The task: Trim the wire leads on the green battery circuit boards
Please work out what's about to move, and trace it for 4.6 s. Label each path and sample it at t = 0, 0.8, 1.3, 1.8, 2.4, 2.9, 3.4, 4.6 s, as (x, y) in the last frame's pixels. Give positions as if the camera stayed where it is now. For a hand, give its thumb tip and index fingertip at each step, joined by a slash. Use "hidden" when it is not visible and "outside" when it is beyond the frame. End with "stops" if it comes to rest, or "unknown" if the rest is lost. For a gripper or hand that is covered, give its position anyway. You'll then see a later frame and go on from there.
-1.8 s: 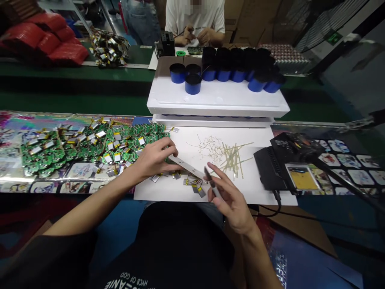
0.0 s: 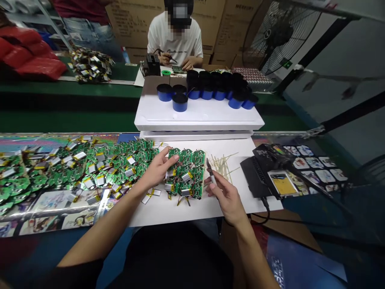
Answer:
black-handled cutting pliers: (212, 174) (211, 175) (212, 177) (215, 176) (211, 173) (210, 177) (210, 178) (209, 187)
green circuit board panel with batteries: (186, 173) (186, 173) (187, 174) (187, 174) (186, 172) (186, 174) (185, 171) (182, 164)
left hand: (180, 156)/(177, 151) (182, 156)/(177, 155) (181, 156)/(178, 153) (180, 156)/(178, 149) (179, 155)/(177, 153) (180, 156)/(176, 149) (179, 154)/(176, 149) (174, 149)/(171, 148)
right hand: (209, 184)/(207, 170) (209, 183)/(206, 171) (209, 184)/(207, 172) (209, 183)/(212, 190) (211, 177)/(211, 189) (209, 179)/(211, 193) (207, 182)/(208, 195) (209, 191)/(208, 203)

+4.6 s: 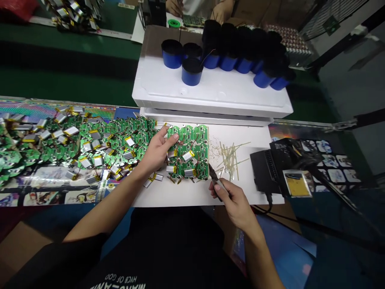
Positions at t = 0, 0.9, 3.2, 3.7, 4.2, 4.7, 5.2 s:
black-handled cutting pliers: (215, 179) (233, 174) hidden hidden (215, 173) (216, 173) (212, 176)
green circuit board panel with batteries: (188, 152) (162, 136) (135, 141) stops
green circuit board panel with batteries: hidden hidden (24, 133) outside (172, 169) (189, 175) (188, 177)
left hand: (181, 134)/(176, 132) (153, 113)/(153, 112) (11, 100)/(12, 98) outside (167, 138)/(171, 144) (181, 151)/(171, 161) (182, 150)/(170, 160)
right hand: (215, 184)/(212, 193) (229, 178)/(228, 178) unknown

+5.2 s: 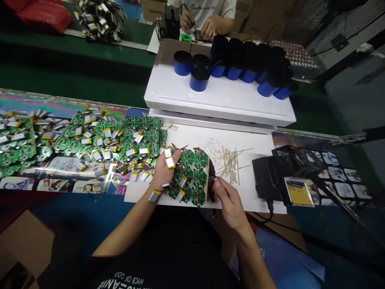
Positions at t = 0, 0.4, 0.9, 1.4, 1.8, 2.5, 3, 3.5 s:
black-handled cutting pliers: (212, 177) (212, 187) (211, 192) (236, 181) (239, 187) (242, 180) (222, 180) (218, 184)
green circuit board panel with batteries: (189, 176) (189, 173) (188, 163) (184, 164) (206, 174) (196, 174) (194, 183) (193, 186)
left hand: (185, 149)/(173, 159) (186, 147)/(172, 156) (184, 138)/(168, 149) (181, 150)/(178, 144) (198, 174)/(218, 164) (190, 170)/(187, 164) (202, 165)/(198, 164) (205, 167)/(202, 165)
right hand: (215, 181)/(216, 197) (215, 191)/(213, 207) (214, 199)/(210, 211) (236, 185)/(233, 197) (241, 191)/(240, 205) (247, 187)/(240, 198) (224, 187)/(218, 192) (221, 188)/(222, 204)

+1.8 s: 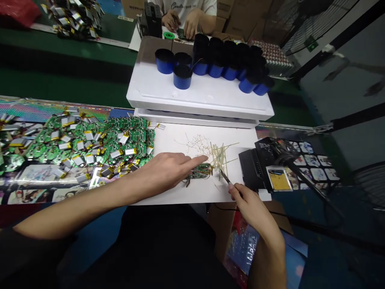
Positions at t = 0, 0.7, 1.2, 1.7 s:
black-handled cutting pliers: (227, 180) (228, 172) (209, 174) (205, 178)
green circuit board panel with batteries: (194, 170) (184, 170) (182, 179) (180, 182)
left hand: (186, 170)/(205, 159) (177, 167)/(174, 161) (188, 160)/(185, 160) (191, 163)/(188, 161)
right hand: (228, 184)/(229, 197) (232, 179)/(227, 190) (211, 181)/(206, 186) (208, 182)/(211, 197)

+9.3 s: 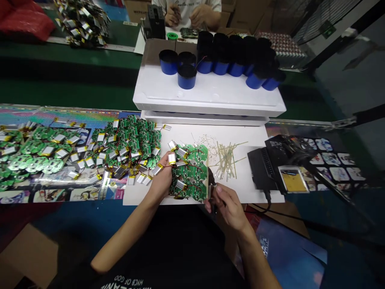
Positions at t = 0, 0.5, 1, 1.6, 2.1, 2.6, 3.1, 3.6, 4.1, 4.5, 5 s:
black-handled cutting pliers: (212, 185) (211, 192) (236, 177) (239, 184) (234, 175) (217, 176) (214, 182) (212, 195) (211, 198) (225, 186) (239, 186)
green circuit board panel with batteries: (189, 172) (186, 165) (185, 162) (182, 170) (180, 164) (191, 183) (190, 189) (187, 184) (183, 176) (169, 164) (112, 129)
left hand: (178, 153)/(179, 158) (172, 149)/(174, 154) (176, 160)/(180, 155) (166, 172)/(173, 164) (178, 150)/(174, 147) (198, 162)/(191, 162) (199, 165)/(193, 164) (195, 159)/(190, 157) (191, 152)/(186, 150) (173, 138)/(168, 136) (121, 104)/(117, 102)
right hand: (217, 185)/(217, 202) (213, 193)/(214, 209) (236, 180)/(240, 195) (240, 190)/(242, 198) (237, 184)/(231, 193) (219, 182)/(218, 192) (217, 185)/(219, 200) (218, 194)/(220, 211) (214, 201)/(211, 217) (229, 190)/(228, 205) (240, 194)/(239, 198)

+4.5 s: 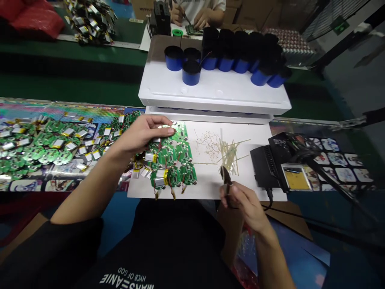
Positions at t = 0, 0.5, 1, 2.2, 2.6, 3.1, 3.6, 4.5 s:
black-handled cutting pliers: (227, 181) (240, 183) hidden (197, 168) (194, 157) (207, 153) (208, 156) (209, 164)
green circuit board panel with batteries: (173, 157) (121, 123) (135, 137) (133, 133) stops
green circuit board panel with batteries: (53, 144) (53, 144) (53, 144) (11, 116) (113, 138) (132, 164) (152, 163) (184, 162)
left hand: (177, 132)/(171, 131) (127, 99)/(123, 97) (135, 115)/(135, 113) (18, 102)/(31, 103) (135, 121)/(143, 135) (150, 140)/(162, 148) unknown
right hand: (231, 185)/(229, 200) (242, 190)/(240, 195) unknown

